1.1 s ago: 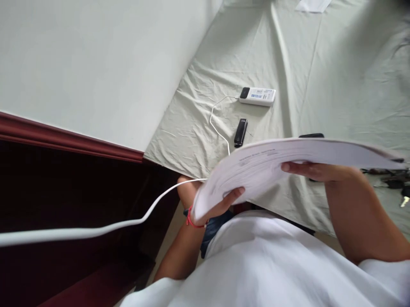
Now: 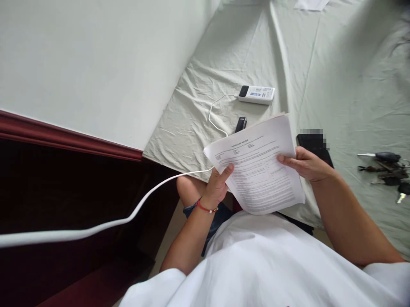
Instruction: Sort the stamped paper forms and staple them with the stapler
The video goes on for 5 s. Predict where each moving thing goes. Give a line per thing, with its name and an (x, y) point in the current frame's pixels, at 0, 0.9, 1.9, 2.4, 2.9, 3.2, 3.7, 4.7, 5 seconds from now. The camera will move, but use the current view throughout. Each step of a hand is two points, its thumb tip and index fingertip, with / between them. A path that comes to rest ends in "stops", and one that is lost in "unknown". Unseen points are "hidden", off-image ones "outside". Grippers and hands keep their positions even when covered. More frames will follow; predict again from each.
stack of printed paper forms: (256, 166) (264, 179) (263, 179) (263, 179) (265, 181) (264, 181) (262, 179) (267, 181) (267, 180)
left hand: (233, 164)/(232, 152) (247, 167)/(244, 157) (215, 155)/(235, 151) unknown
right hand: (277, 160)/(272, 163) (230, 148)/(226, 151) (233, 144)/(227, 151) (231, 143)/(229, 150) (229, 156)/(216, 159) (226, 152)/(214, 153) (246, 137)/(247, 145) (249, 139)/(250, 144) (252, 138)/(252, 142)

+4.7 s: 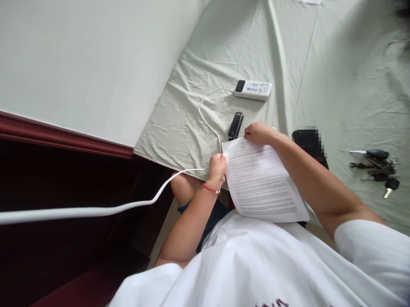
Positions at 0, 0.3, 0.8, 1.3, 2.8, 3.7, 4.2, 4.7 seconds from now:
black stapler: (235, 125) (235, 125) (235, 125) (234, 126) (236, 137) (237, 125) (237, 117) (237, 117)
left hand: (227, 158)/(227, 161) (229, 156)/(228, 162) (226, 161)/(228, 167) (226, 159)/(229, 166) (229, 161)/(232, 169) (250, 180)/(249, 179) (248, 186)/(248, 188) (243, 190)/(245, 184)
right hand: (245, 136)/(246, 141) (249, 134)/(249, 139) (247, 131)/(246, 132) (225, 128)/(231, 112) (220, 117)/(227, 105) (225, 123)/(224, 121) (237, 114)/(242, 99) (274, 171)/(277, 150)

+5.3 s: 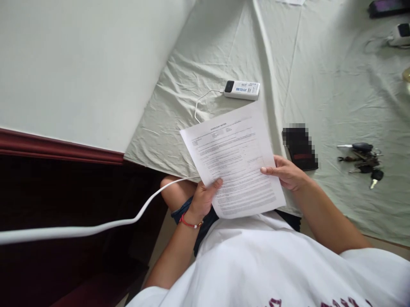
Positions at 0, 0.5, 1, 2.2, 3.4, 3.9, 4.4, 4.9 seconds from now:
left hand: (222, 180)/(222, 171) (223, 177)/(222, 171) (232, 179)/(227, 169) (217, 170)/(221, 169) (208, 168)/(211, 168) (210, 171)/(209, 169) (211, 170)/(210, 167) (212, 170)/(211, 166)
right hand: (261, 170)/(251, 160) (256, 159)/(249, 157) (261, 158)/(254, 154) (259, 161)/(253, 159) (256, 156)/(259, 163) (256, 157)/(259, 163) (256, 158)/(259, 162) (266, 150)/(268, 155)

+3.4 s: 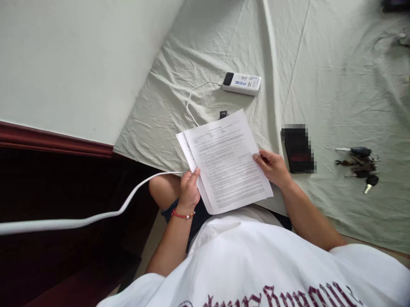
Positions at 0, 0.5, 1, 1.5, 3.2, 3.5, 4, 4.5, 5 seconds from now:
stack of printed paper forms: (226, 163) (227, 163) (227, 163) (232, 155) (236, 161) (235, 158) (234, 160) (233, 161) (245, 167)
right hand: (252, 156)/(255, 163) (252, 157)/(255, 163) (252, 158)/(255, 163) (263, 150)/(265, 156) (262, 151)/(260, 146) (261, 151)/(259, 147) (259, 153)/(256, 149) (260, 155)/(257, 152) (272, 149)/(269, 142)

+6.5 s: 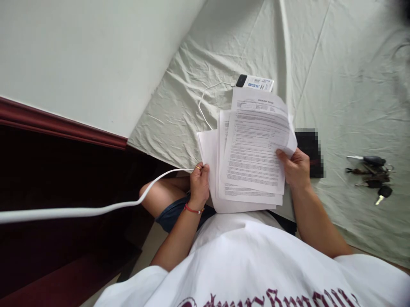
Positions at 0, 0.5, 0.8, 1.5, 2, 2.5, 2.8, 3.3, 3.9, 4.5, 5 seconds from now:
stack of printed paper forms: (250, 153) (252, 152) (252, 152) (245, 158) (243, 162) (242, 165) (243, 166) (241, 169) (239, 171) (236, 169) (236, 170)
right hand: (276, 151)/(277, 147) (276, 152)/(276, 147) (275, 152)/(275, 148) (266, 157)/(265, 155) (266, 156)/(269, 158) (265, 158)/(268, 159) (265, 158)/(267, 159) (266, 157)/(265, 157) (259, 164)/(263, 166) (262, 160)/(264, 160) (262, 160)/(261, 157)

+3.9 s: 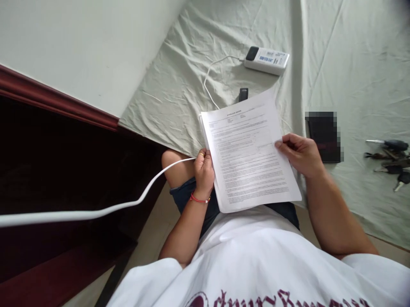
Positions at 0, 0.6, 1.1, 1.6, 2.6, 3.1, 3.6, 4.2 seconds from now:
stack of printed paper forms: (250, 153) (246, 152) (245, 153) (248, 154) (282, 94) (289, 98) (281, 98) (259, 165)
left hand: (210, 149)/(213, 152) (215, 151)/(214, 154) (214, 153)/(214, 155) (214, 153)/(214, 155) (246, 148)/(245, 138) (249, 160)/(246, 148) (240, 159)/(239, 149) (237, 178)/(246, 183)
right hand: (274, 144)/(277, 148) (276, 142)/(278, 142) (275, 142)/(274, 139) (273, 148)/(265, 143) (316, 133)/(318, 129) (294, 152)/(303, 135) (278, 153)/(280, 136) (278, 176)/(272, 174)

